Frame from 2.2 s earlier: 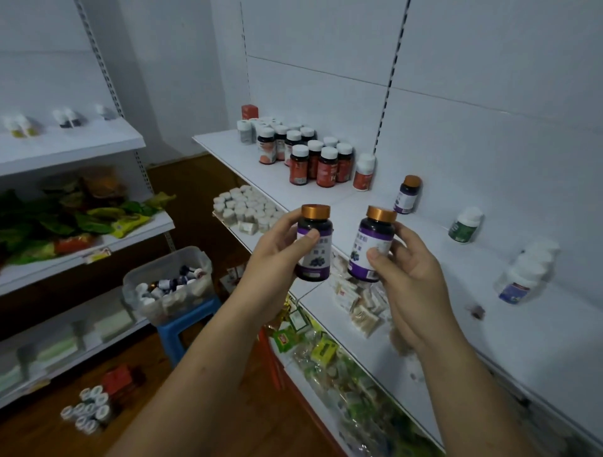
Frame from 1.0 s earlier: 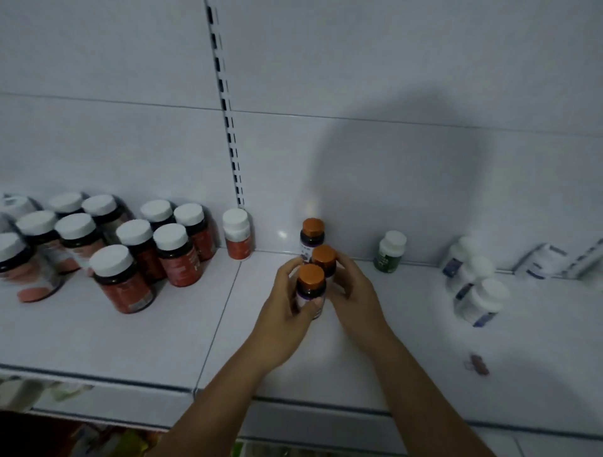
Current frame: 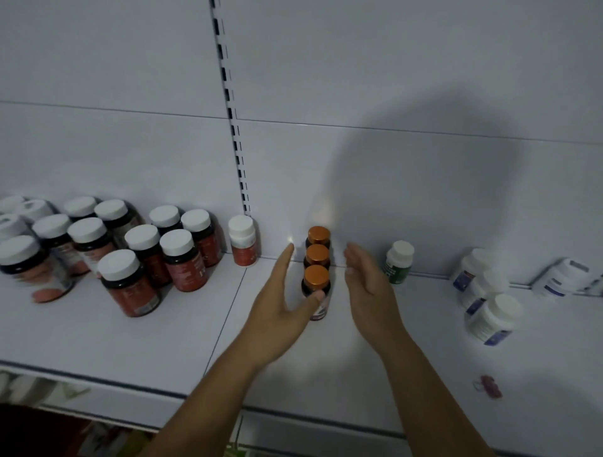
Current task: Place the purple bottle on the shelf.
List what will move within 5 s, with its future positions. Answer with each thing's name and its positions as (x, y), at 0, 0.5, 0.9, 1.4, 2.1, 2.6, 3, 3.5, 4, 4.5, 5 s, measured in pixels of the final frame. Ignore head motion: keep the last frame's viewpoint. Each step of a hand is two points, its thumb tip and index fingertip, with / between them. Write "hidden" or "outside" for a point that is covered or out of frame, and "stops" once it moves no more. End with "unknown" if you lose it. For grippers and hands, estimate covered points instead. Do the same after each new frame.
purple bottle with orange cap: hidden hidden hidden hidden hidden outside outside outside (290, 315) (356, 320) (366, 310)
purple bottle with orange cap: hidden hidden hidden hidden outside outside outside (22, 316) (342, 303) (374, 299) (375, 285)
left hand: (322, 288)/(295, 238) (23, 354)/outside outside outside outside outside outside outside (297, 335)/(290, 284) (370, 337)/(351, 297) (380, 354)/(365, 304)
right hand: (349, 269)/(345, 242) (18, 357)/(3, 275) outside outside outside outside outside outside/(41, 317) (322, 348)/(337, 289) (371, 317)/(371, 286) (368, 319)/(374, 286)

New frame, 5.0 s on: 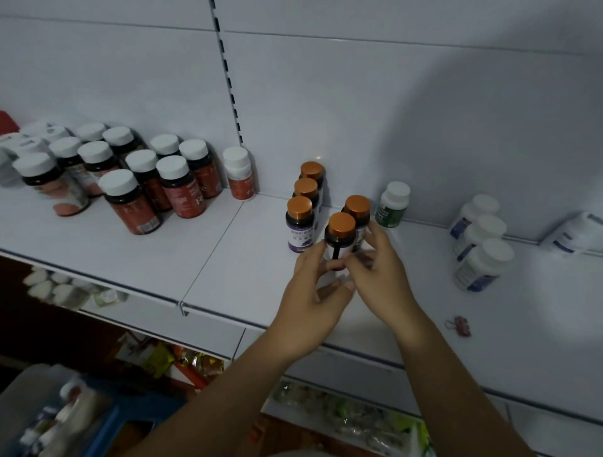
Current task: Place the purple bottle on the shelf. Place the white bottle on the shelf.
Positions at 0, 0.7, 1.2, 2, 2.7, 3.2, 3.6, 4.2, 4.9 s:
purple bottle with orange cap: (340, 239) (336, 208) (333, 207) hidden hidden hidden hidden hidden hidden
purple bottle with orange cap: (356, 219) (341, 181) (338, 180) hidden hidden hidden hidden hidden hidden
white bottle with blue and yellow label: hidden hidden hidden hidden (28, 429) (28, 429) (31, 431) outside outside
left hand: (349, 281)/(340, 233) (365, 236)/(346, 210) (359, 229)/(340, 204) (165, 182)/(131, 124) outside outside outside outside outside
right hand: (346, 251)/(353, 218) (332, 218)/(334, 196) (337, 213)/(331, 192) (199, 164)/(205, 110) outside outside (39, 434)/(42, 412) outside outside

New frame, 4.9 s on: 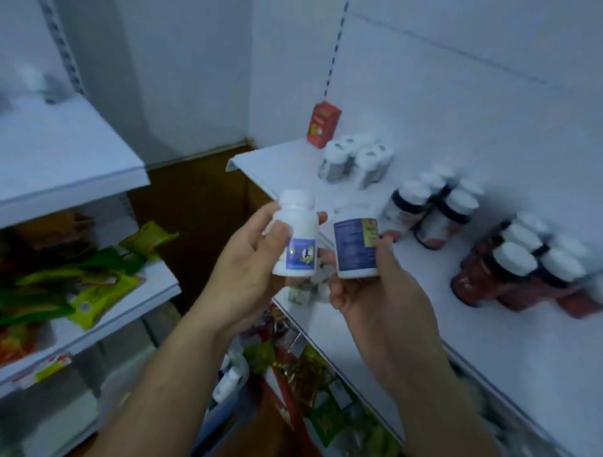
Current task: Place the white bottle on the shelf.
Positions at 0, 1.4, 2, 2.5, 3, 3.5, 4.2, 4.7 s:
white bottle with small blue label: (296, 234) outside outside outside outside outside outside outside
left hand: (296, 217)/(306, 211) outside outside outside outside outside outside outside

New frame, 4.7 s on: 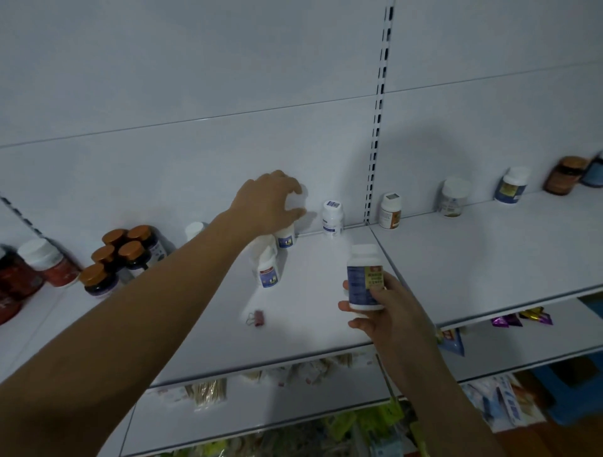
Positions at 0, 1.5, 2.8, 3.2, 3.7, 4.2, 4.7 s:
white bottle with blue and yellow label: (366, 278) (587, 219) (528, 195) (528, 195) hidden hidden hidden
left hand: (304, 211)/(298, 192) (542, 240)/(527, 203) (542, 216)/(517, 192) (484, 204)/(449, 177) (270, 432)/(180, 395) unknown
right hand: (373, 288)/(359, 273) (580, 237)/(595, 213) (539, 209)/(546, 187) (520, 189)/(497, 160) (315, 377)/(251, 316) outside outside

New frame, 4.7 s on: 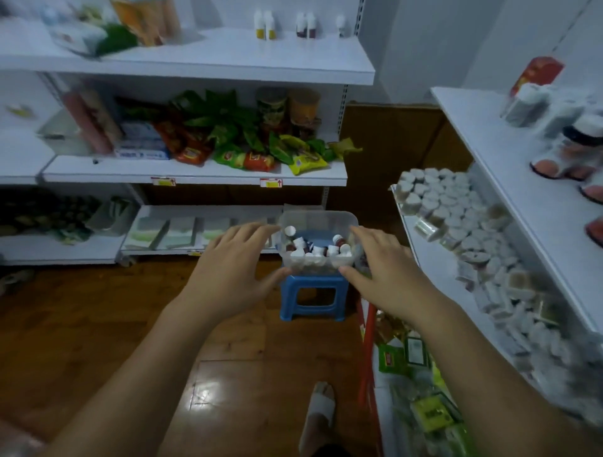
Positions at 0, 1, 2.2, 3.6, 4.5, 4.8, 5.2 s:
white bottle with red label: hidden hidden (380, 68) outside outside stops
white bottle with red label: hidden hidden (416, 121) outside outside outside outside
left hand: (294, 267)/(280, 220) (305, 243)/(308, 240) (388, 82)/(405, 100) outside outside outside outside
right hand: (340, 263)/(352, 221) (323, 249)/(319, 244) (432, 98)/(417, 116) outside outside outside outside

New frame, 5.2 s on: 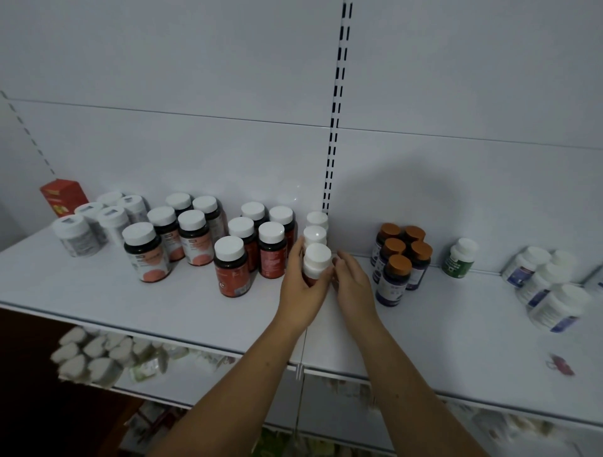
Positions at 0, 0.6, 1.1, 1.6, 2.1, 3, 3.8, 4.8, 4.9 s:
white bottle with red label: hidden hidden hidden hidden hidden hidden outside (349, 259) (362, 241)
white bottle with red label: hidden hidden hidden hidden outside outside outside (371, 319) (375, 317)
left hand: (332, 269)/(308, 235) (326, 276)/(297, 240) (211, 286)/(185, 233) outside outside outside outside (363, 260)/(352, 229) (376, 239)/(361, 215)
right hand: (336, 260)/(336, 249) (337, 271)/(337, 254) (228, 288)/(234, 230) outside outside outside outside (362, 319)/(379, 285) (364, 324)/(378, 290)

